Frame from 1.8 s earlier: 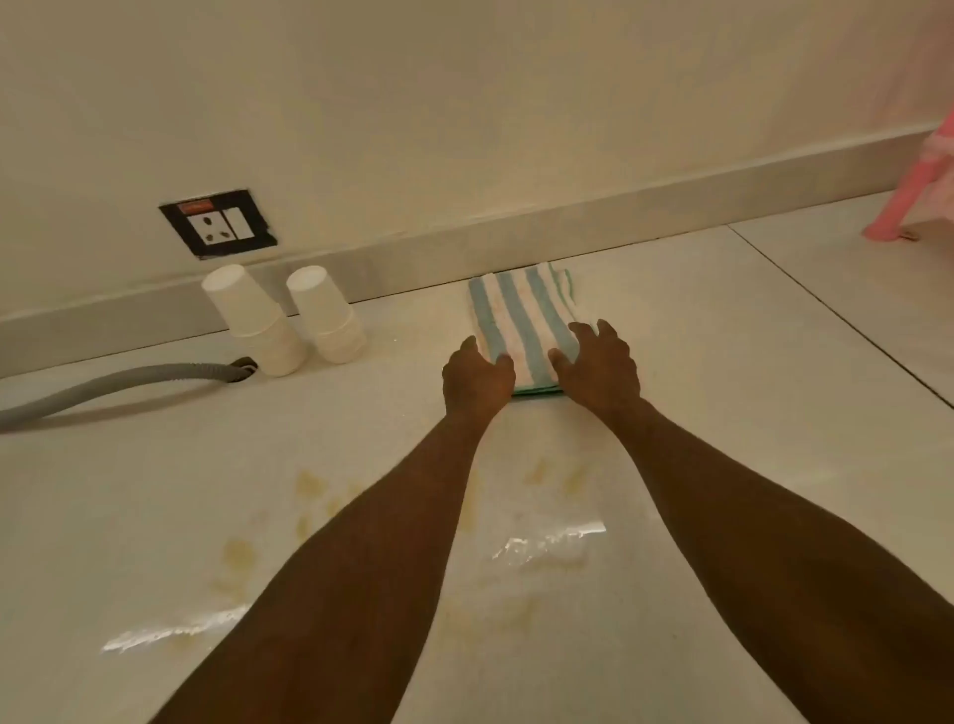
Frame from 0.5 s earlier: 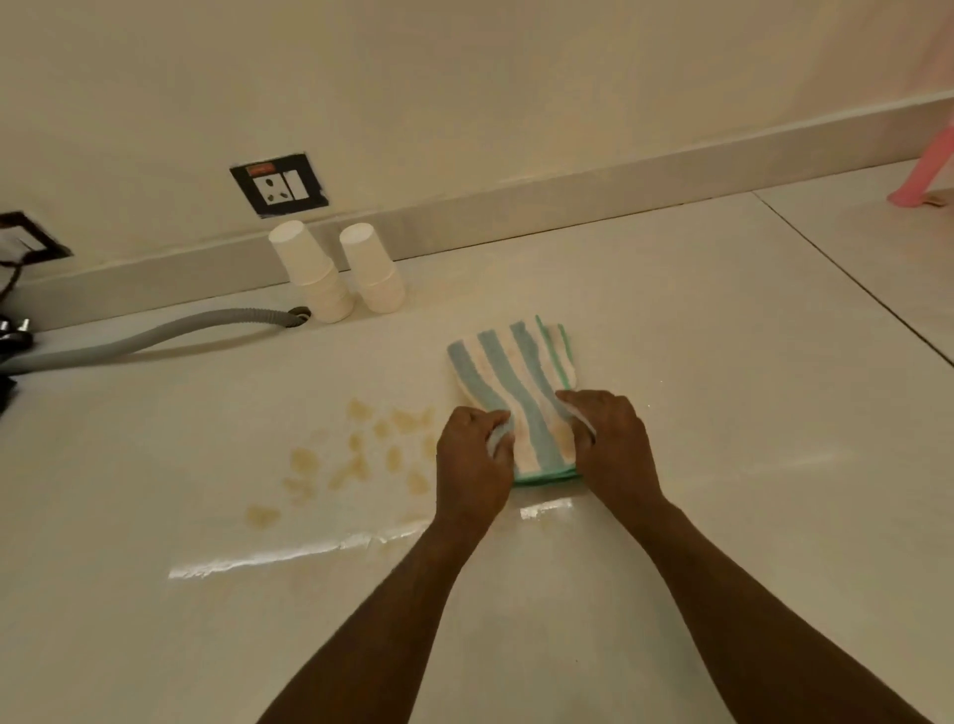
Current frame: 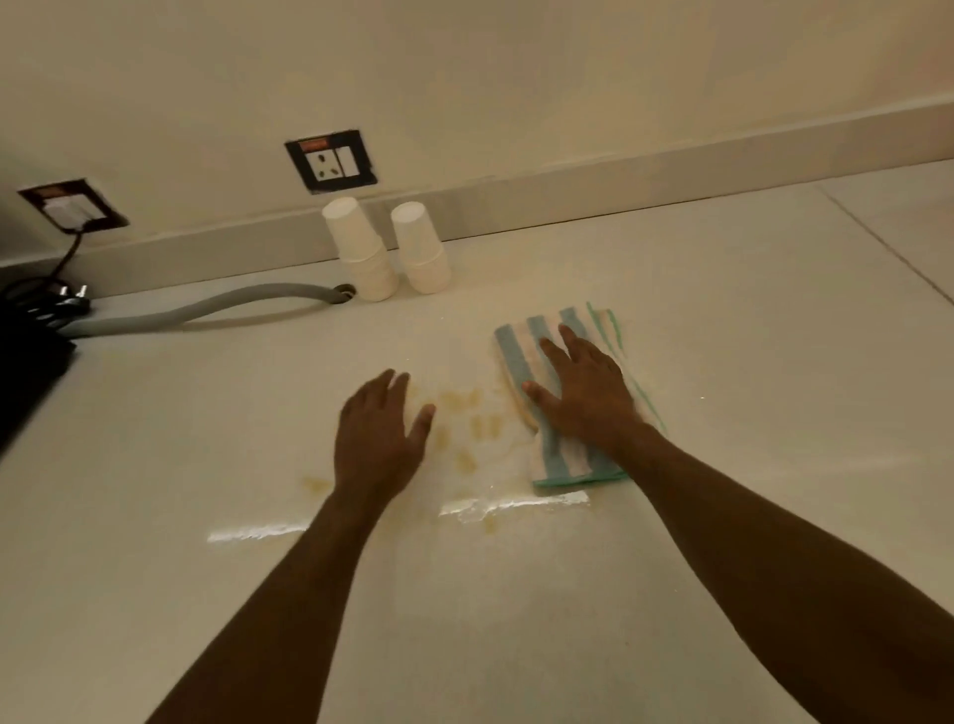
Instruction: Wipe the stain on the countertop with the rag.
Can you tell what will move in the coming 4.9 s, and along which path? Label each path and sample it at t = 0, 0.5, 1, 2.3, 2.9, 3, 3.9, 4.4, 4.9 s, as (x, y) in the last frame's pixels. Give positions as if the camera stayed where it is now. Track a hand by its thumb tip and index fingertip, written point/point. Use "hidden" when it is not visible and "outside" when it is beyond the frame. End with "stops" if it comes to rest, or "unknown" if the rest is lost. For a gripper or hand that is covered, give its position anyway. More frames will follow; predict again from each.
blue and white striped rag: (571, 396) (573, 392) (557, 365) (623, 379) (538, 410) (544, 367) (472, 361) (425, 396) (299, 445)
left hand: (426, 408)/(401, 379) (272, 423)/(255, 396) (269, 425)/(245, 403) (274, 427)/(253, 403) (275, 427)/(252, 402) (276, 427)/(250, 401) (178, 437)/(167, 423) (134, 455)/(127, 446) (113, 448)/(123, 441)
right hand: (527, 383)/(544, 338) (523, 376)/(535, 339) (513, 344)/(524, 315) (575, 357)/(583, 329) (493, 390)/(486, 360) (505, 353)/(508, 326) (424, 352)/(430, 324) (387, 388)/(381, 361) (263, 456)/(253, 430)

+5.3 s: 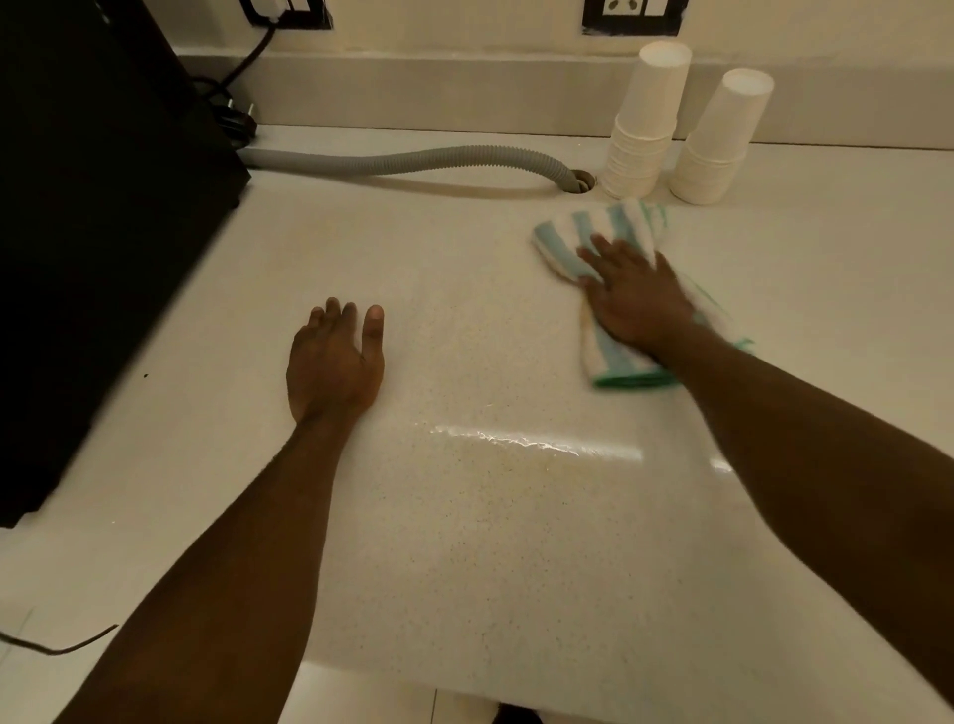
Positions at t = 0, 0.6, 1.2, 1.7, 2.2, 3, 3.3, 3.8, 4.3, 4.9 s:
blue and white striped rag: (632, 296) (726, 390) (878, 456) outside outside outside (892, 520) outside (789, 498) (557, 564)
left hand: (373, 313)/(344, 303) (398, 358)/(373, 330) (420, 365)/(379, 334) unknown
right hand: (577, 281)/(570, 248) (685, 363)/(671, 323) (842, 425)/(835, 375) unknown

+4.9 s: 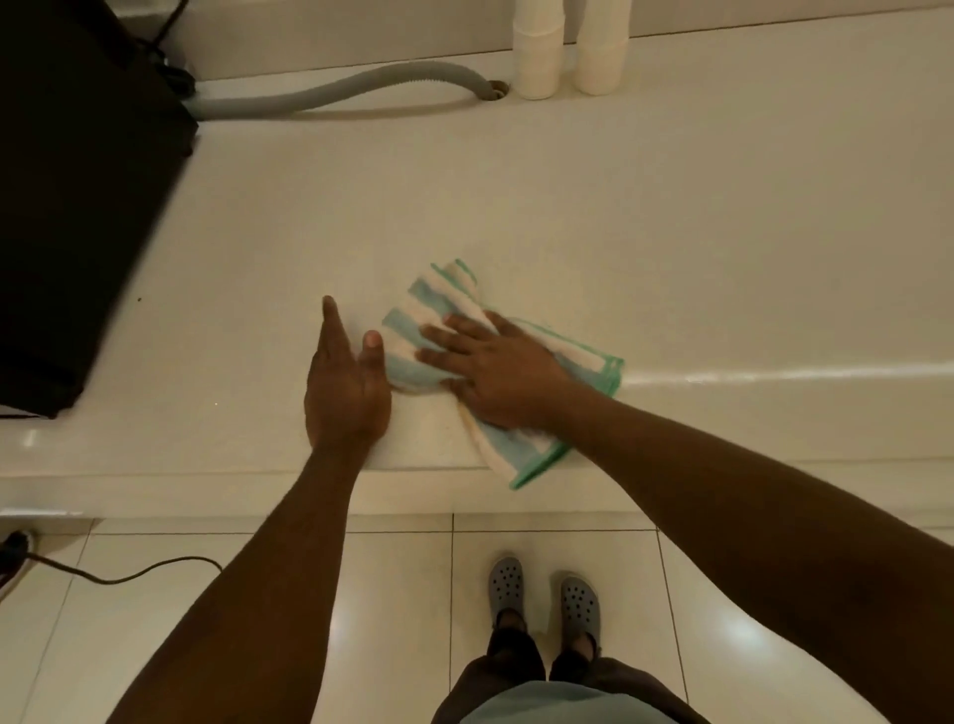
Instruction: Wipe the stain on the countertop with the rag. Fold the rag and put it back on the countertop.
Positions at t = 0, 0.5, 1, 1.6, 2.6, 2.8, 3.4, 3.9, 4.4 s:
blue and white striped rag: (499, 373) (697, 388) (847, 380) (895, 349) (922, 300) (944, 238) (872, 87) (839, 117) (826, 107)
left hand: (373, 333)/(330, 297) (396, 346)/(353, 315) (547, 346)/(511, 301) (812, 324)/(799, 271) (894, 271)/(892, 243) (933, 210)/(895, 182) (864, 83)/(816, 54) (853, 116)/(805, 79) (844, 101)/(792, 71)
right hand: (449, 378)/(422, 346) (661, 376)/(644, 329) (796, 346)/(813, 305) (831, 309)/(862, 267) outside/(952, 235) outside (926, 56)/(919, 28) (860, 95)/(884, 62) (855, 81)/(874, 52)

